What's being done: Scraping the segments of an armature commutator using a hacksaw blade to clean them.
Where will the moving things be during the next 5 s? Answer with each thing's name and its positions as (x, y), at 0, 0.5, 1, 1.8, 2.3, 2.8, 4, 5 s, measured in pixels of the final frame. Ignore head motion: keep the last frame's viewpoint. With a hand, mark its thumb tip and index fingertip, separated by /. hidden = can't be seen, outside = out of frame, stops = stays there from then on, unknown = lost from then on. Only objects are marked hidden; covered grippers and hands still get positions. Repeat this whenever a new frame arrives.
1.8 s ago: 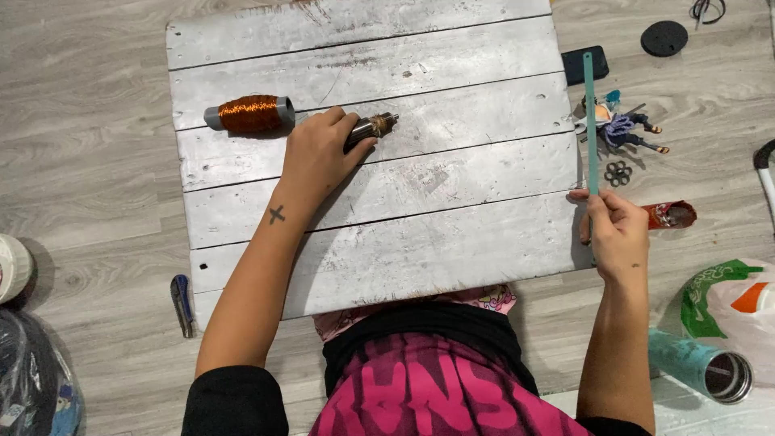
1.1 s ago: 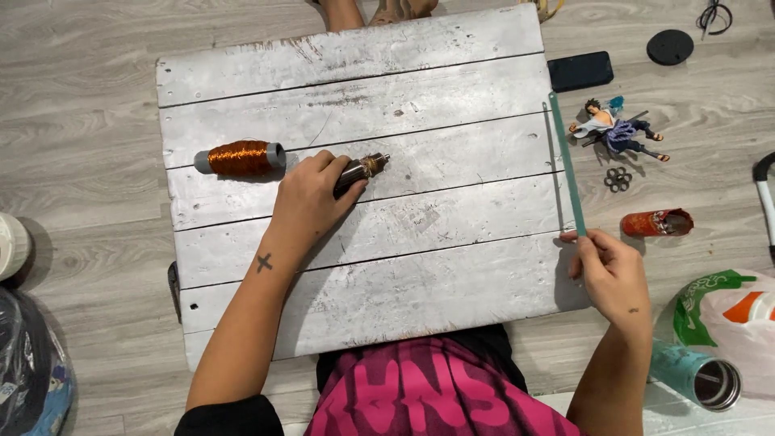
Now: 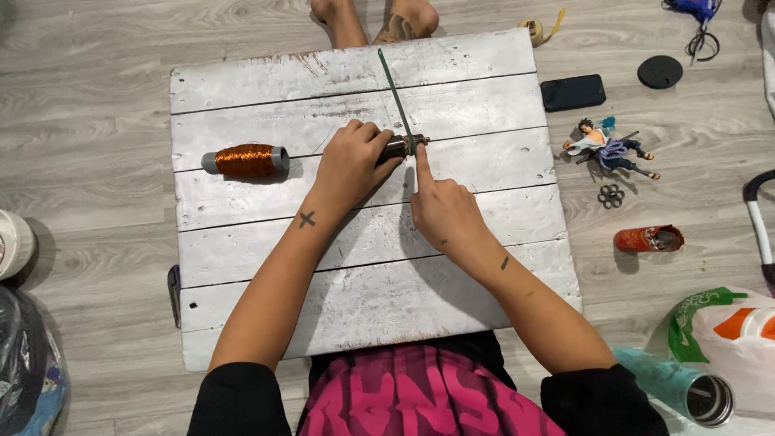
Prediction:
teal hacksaw blade: (411, 139) (407, 141) (423, 185) (442, 177) (429, 167) (437, 174) (422, 191) (464, 222)
left hand: (396, 161)/(389, 136) (400, 158)/(389, 138) (400, 155)/(390, 135) (411, 155)/(406, 137) (407, 155)/(403, 142) (409, 157)/(401, 140) (402, 154)/(392, 135) (404, 153)/(392, 135)
right hand: (423, 198)/(423, 150) (419, 192)/(417, 146) (440, 248)/(431, 196) (449, 236)/(447, 183) (447, 222)/(435, 163) (446, 235)/(445, 183) (434, 247)/(430, 200) (482, 288)/(473, 232)

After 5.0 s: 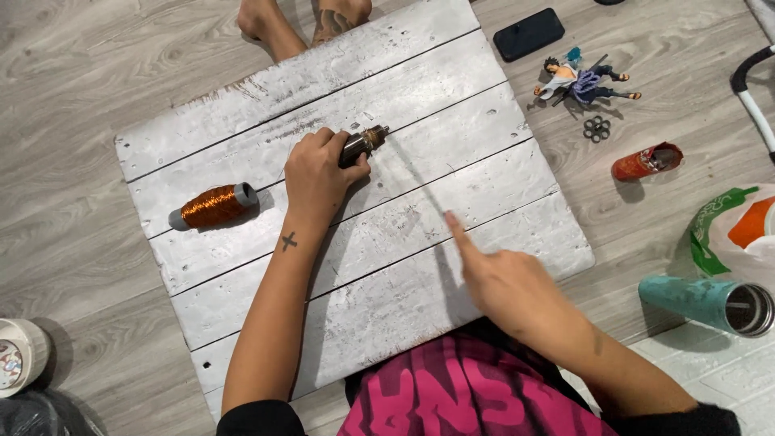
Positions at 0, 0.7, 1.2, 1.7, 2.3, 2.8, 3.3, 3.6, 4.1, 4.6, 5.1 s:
dark metal motor armature: (355, 147) (355, 216) (340, 199) (334, 194) stops
teal hacksaw blade: (441, 212) (467, 180) (390, 209) (361, 200) (356, 193) (351, 188) (369, 212) (347, 189) (344, 184) (376, 226) (343, 185)
left hand: (363, 156)/(346, 142) (384, 239)/(348, 198) (349, 201)/(332, 186) (346, 196)/(327, 181) (350, 196)/(333, 182) (348, 196)/(331, 183) stops
right hand: (477, 274)/(453, 220) (486, 225)/(471, 175) (414, 260)/(397, 210) (403, 246)/(369, 204) (384, 239)/(362, 194) (386, 234)/(360, 187) (410, 263)/(376, 214) (386, 237)/(354, 188) (385, 228)/(349, 180) (419, 283)/(384, 229) (386, 232)/(352, 184)

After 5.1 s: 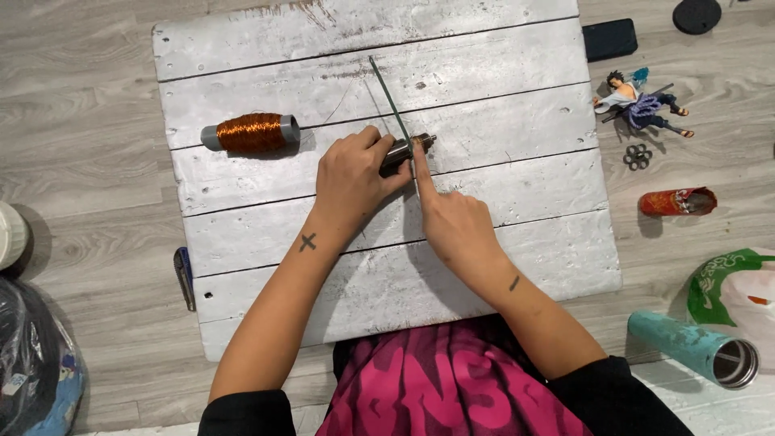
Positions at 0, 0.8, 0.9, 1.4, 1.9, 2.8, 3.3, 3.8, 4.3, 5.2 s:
teal hacksaw blade: (409, 147) (412, 148) (424, 173) (411, 148) (410, 144) (410, 148) (418, 161) (428, 185) (411, 150) (412, 157)
right hand: (440, 207)/(418, 149) (443, 212)/(418, 150) (455, 236)/(434, 177) (440, 206)/(419, 146) (437, 204)/(419, 145) (440, 206)/(417, 148) (450, 223)/(424, 166) (456, 237)/(437, 187) (440, 207)/(418, 153) (441, 219)/(423, 164)

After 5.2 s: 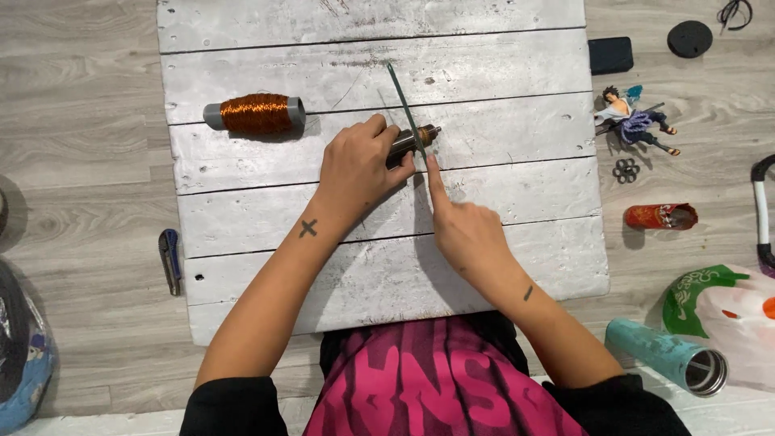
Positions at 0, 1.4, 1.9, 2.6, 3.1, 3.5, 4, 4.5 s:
teal hacksaw blade: (421, 150) (424, 153) (417, 139) (431, 177) (423, 148) (414, 128) (414, 128) (418, 137)
right hand: (446, 214)/(432, 158) (454, 217)/(431, 159) (446, 203)/(426, 142) (459, 241)/(439, 183) (448, 216)/(431, 155) (441, 189)/(421, 129) (441, 188)/(422, 129) (447, 199)/(426, 137)

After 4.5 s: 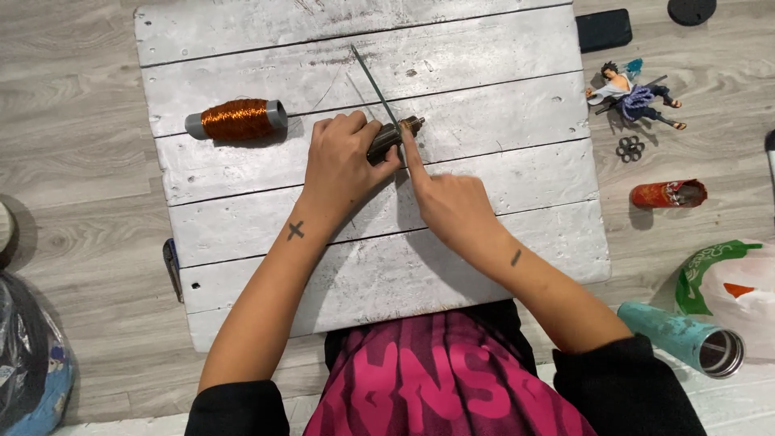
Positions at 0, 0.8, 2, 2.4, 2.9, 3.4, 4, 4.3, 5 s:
dark metal motor armature: (385, 139) (389, 151) (376, 153) (378, 161) (372, 164) (375, 175) (362, 170) (358, 167) (354, 162)
teal hacksaw blade: (398, 131) (519, 156) (394, 152) (393, 150) (377, 169) (383, 184) (380, 173) (383, 170) (379, 163)
left hand: (393, 150)/(380, 130) (402, 157)/(388, 132) (401, 165)/(377, 140) (406, 165)/(397, 142) (402, 171)/(391, 163) (408, 196)/(392, 189) (399, 175)/(366, 187) (400, 170)/(364, 185) (393, 169)/(355, 188)
right hand: (434, 192)/(407, 131) (530, 207)/(528, 155) (419, 138)/(418, 130) (418, 137)/(408, 132) (409, 170)/(400, 171) (405, 192)/(418, 218) (401, 186)/(409, 212) (399, 183)/(404, 210) (397, 176)/(401, 203)

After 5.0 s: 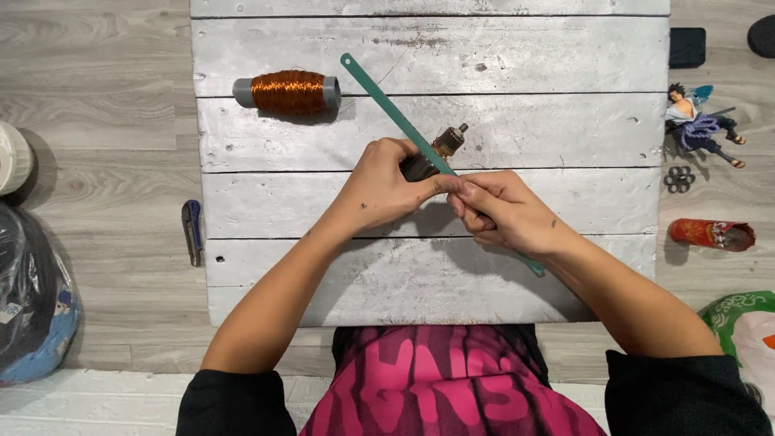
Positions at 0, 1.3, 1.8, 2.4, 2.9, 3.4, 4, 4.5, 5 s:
dark metal motor armature: (421, 165) (424, 186) (420, 174) (425, 181) (422, 175) (423, 176) (425, 187) (424, 180) (423, 178)
teal hacksaw blade: (443, 167) (433, 185) (437, 174) (433, 180) (438, 178) (436, 178) (431, 183) (435, 180) (437, 175)
left hand: (465, 179)/(416, 192) (461, 203)/(436, 195) (466, 193)/(428, 195) (442, 200)/(450, 171) (457, 196)/(448, 165) (468, 196)/(423, 194) (461, 208)/(449, 184) (469, 201)/(440, 192) (469, 203)/(430, 197)
right hand: (460, 185)/(460, 214) (459, 206)/(467, 238) (457, 196)/(460, 227) (457, 201)/(464, 231) (462, 199)/(471, 230) (459, 201)/(464, 230) (457, 205)/(467, 235) (459, 201)/(464, 234) (461, 199)/(467, 233)

